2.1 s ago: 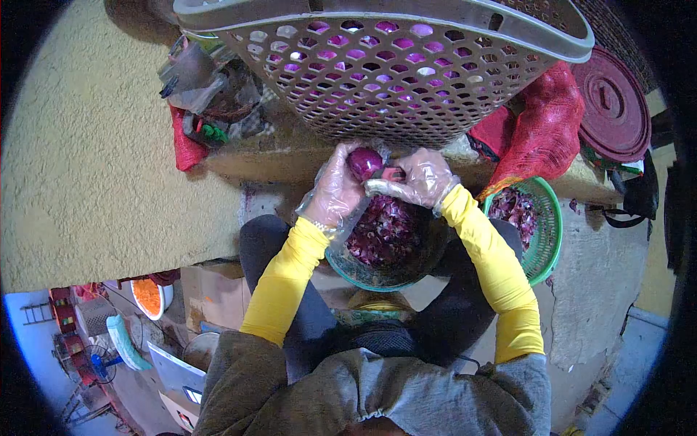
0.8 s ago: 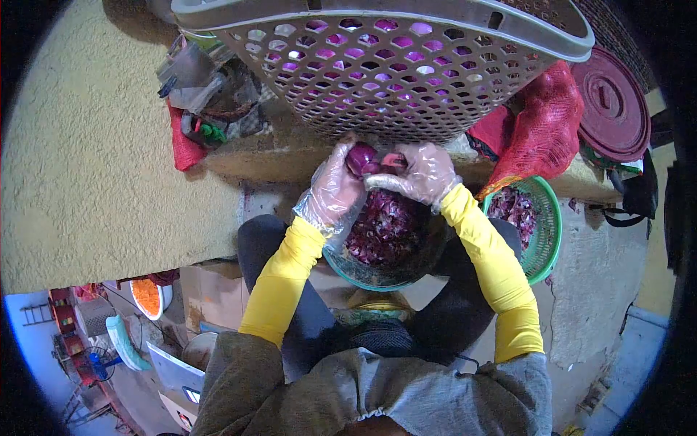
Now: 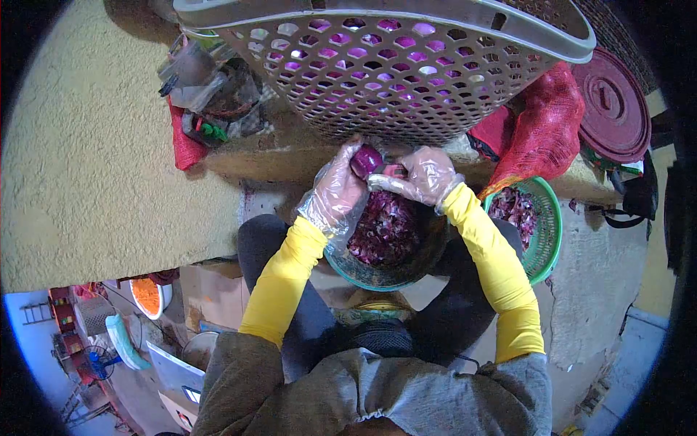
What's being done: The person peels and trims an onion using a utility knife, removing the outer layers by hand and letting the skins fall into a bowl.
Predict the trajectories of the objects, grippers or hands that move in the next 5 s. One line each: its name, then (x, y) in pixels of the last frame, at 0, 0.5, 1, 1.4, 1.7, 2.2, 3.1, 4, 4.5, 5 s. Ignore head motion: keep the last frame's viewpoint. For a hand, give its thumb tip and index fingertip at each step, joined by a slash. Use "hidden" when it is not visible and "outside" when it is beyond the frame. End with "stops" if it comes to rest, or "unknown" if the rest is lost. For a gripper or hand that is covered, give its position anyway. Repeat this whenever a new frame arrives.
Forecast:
peeled purple onion: (366, 161) (364, 162) (361, 160) (360, 158) (366, 160) (363, 158) (360, 153) (360, 157) (347, 163) (322, 180)
pink utility knife: (394, 171) (396, 165) (394, 163) (389, 169) (389, 183) (394, 159) (387, 167) (397, 160) (414, 148) (409, 187)
left hand: (353, 141)/(364, 137) (344, 132)/(367, 135) (345, 137)/(368, 137) (342, 138)/(365, 136) (347, 132)/(373, 137) (343, 131)/(374, 136) (333, 136)/(360, 132) (341, 141)/(362, 135) (325, 143)/(353, 143) (323, 175)/(319, 152)
right hand: (375, 185)/(406, 178) (376, 190)/(396, 167) (373, 185)/(391, 162) (371, 186)/(388, 172) (374, 201)/(392, 186) (373, 187)/(392, 159) (369, 181)/(385, 175) (378, 181)/(400, 160) (397, 157)/(404, 157) (405, 195)/(424, 185)

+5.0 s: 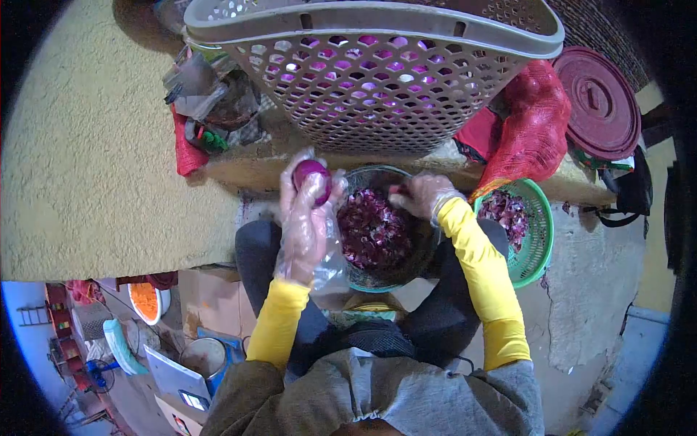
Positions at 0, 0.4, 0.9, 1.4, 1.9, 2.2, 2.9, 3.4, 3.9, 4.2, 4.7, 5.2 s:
pink utility knife: (396, 191) (387, 190) (395, 187) (381, 188) (378, 185) (378, 184) (376, 185) (374, 185) (379, 187) (368, 188) (360, 197) (364, 196)
large unpeeled red onion: hidden hidden hidden hidden hidden hidden hidden (511, 210) (529, 224) (419, 212) (376, 227) (379, 225)
left hand: (313, 175)/(309, 156) outside (394, 220)/(396, 203) (381, 212)/(389, 209) (380, 209)/(389, 210) (379, 208)/(387, 206) (378, 209)/(387, 207) (377, 209)/(385, 207) (378, 208)/(388, 203) (371, 204)/(388, 201) (360, 211)/(373, 208) (365, 211)/(376, 209)
right hand: (392, 198)/(412, 190) (382, 201)/(396, 188) (398, 171)/(381, 175) (524, 169)/(516, 165) (547, 185)/(538, 174) (526, 186)/(522, 185) (508, 162)/(519, 167) (516, 205)/(515, 203) (546, 230)/(542, 216) (431, 211)/(425, 197) (531, 196)/(529, 196) (510, 175)/(529, 175)

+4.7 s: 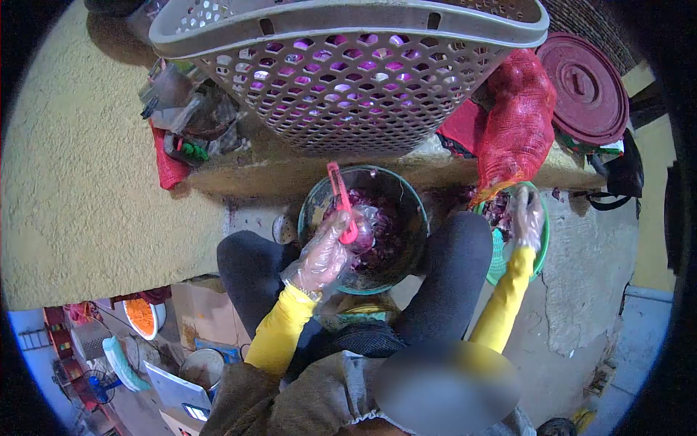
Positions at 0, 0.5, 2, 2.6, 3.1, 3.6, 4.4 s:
pink utility knife: (342, 202) (346, 201) (395, 194) (382, 207) (384, 199) (365, 176) (368, 180)
large unpeeled red onion: (360, 231) (364, 229) (358, 238) (354, 214) (354, 209) (327, 184) (337, 184)
left hand: (343, 216)/(356, 212) (348, 216)/(360, 212) (368, 243)/(370, 217) (328, 200)/(358, 196) (333, 186)/(361, 185) (315, 162)/(339, 159) (321, 167)/(341, 162)
right hand: (519, 187)/(518, 187) (496, 166)/(516, 165) (400, 177)/(389, 172) (355, 240)/(373, 201) (358, 224)/(382, 193) (346, 214)/(369, 177) (346, 201)/(375, 183)

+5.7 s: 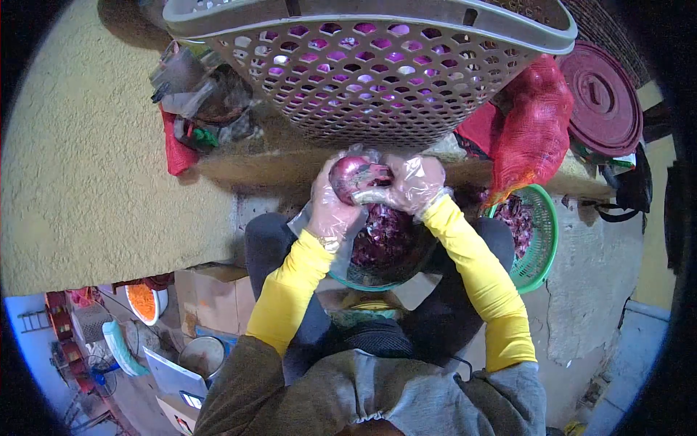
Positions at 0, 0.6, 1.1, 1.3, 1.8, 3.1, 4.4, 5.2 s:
pink utility knife: (380, 174) (387, 170) (370, 173) (377, 169) (370, 170) hidden (372, 175) (385, 194)
large unpeeled red onion: (352, 179) (355, 175) (343, 172) (349, 172) (342, 175) (346, 169) (322, 162) (310, 156)
left hand: (337, 153)/(358, 152) (334, 152)/(360, 152) (326, 158)/(346, 154) (331, 157)/(351, 154) (334, 156)/(350, 154) (321, 149)/(343, 150) (299, 141)/(327, 143) (283, 141)/(312, 138)
right hand: (358, 197)/(385, 169) (368, 181)/(393, 173) (351, 181)/(376, 180) (359, 177)/(379, 179) (351, 188)/(382, 177) (356, 168)/(369, 183) (373, 187)/(371, 177) (388, 204)/(371, 174)

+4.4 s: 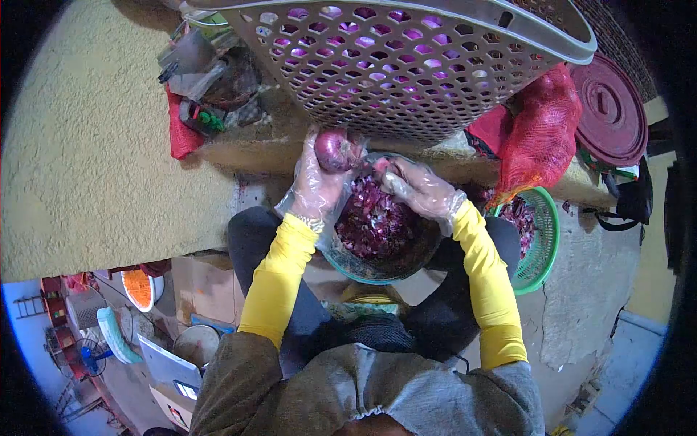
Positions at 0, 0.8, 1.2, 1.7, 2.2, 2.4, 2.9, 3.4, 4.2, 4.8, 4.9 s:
pink utility knife: (384, 167) (399, 187) (394, 165) (405, 166) (402, 168) (403, 169) (403, 178) (400, 170) (397, 166) (403, 169) (402, 169)
large unpeeled red onion: (334, 150) (323, 143) (319, 149) (347, 165) (367, 172) (369, 174) (374, 183) (369, 174) (367, 167) (375, 173) (374, 172)
left hand: (312, 128)/(340, 132) (295, 127)/(325, 126) (296, 129)/(320, 130) (330, 132)/(357, 138) (355, 137)/(376, 146) (358, 137)/(384, 151) (368, 162)/(380, 156) (366, 155)/(381, 151) (357, 144)/(373, 142) (369, 141)/(386, 141) (365, 141)/(381, 141)
right hand: (386, 179)/(383, 169) (402, 197)/(385, 165) (412, 182)/(397, 155) (403, 175)/(393, 155) (377, 198)/(399, 167) (378, 198)/(400, 166) (385, 202)/(407, 171) (378, 186)/(406, 175) (373, 178)/(401, 174) (382, 190)/(404, 167) (379, 188)/(405, 171)

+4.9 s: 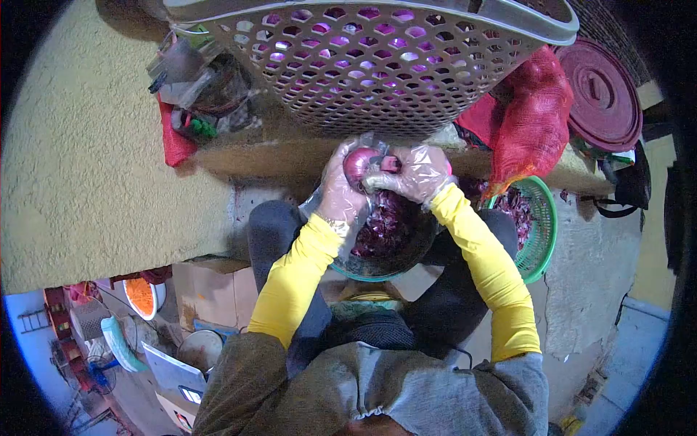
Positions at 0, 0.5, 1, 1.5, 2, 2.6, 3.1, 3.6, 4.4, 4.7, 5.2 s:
large unpeeled red onion: (363, 169) (362, 169) (356, 165) (360, 168) (354, 162) (349, 164) (351, 165) (341, 159) (344, 165) (346, 162) (351, 167)
left hand: (352, 139)/(368, 138) (355, 148)/(361, 143) (335, 140)/(356, 137) (353, 142)/(366, 141) (342, 150)/(346, 142) (330, 144)/(346, 140) (335, 138)/(351, 137) (322, 140)/(340, 137) (326, 135)/(347, 139) (324, 139)/(344, 139) (333, 142)/(353, 143)
right hand: (367, 184)/(394, 167) (373, 172)/(390, 171) (360, 173)/(388, 172) (365, 180)/(394, 169) (364, 160)/(373, 174) (357, 166)/(375, 177) (355, 173)/(383, 170) (370, 153)/(363, 165) (358, 190)/(383, 168) unknown

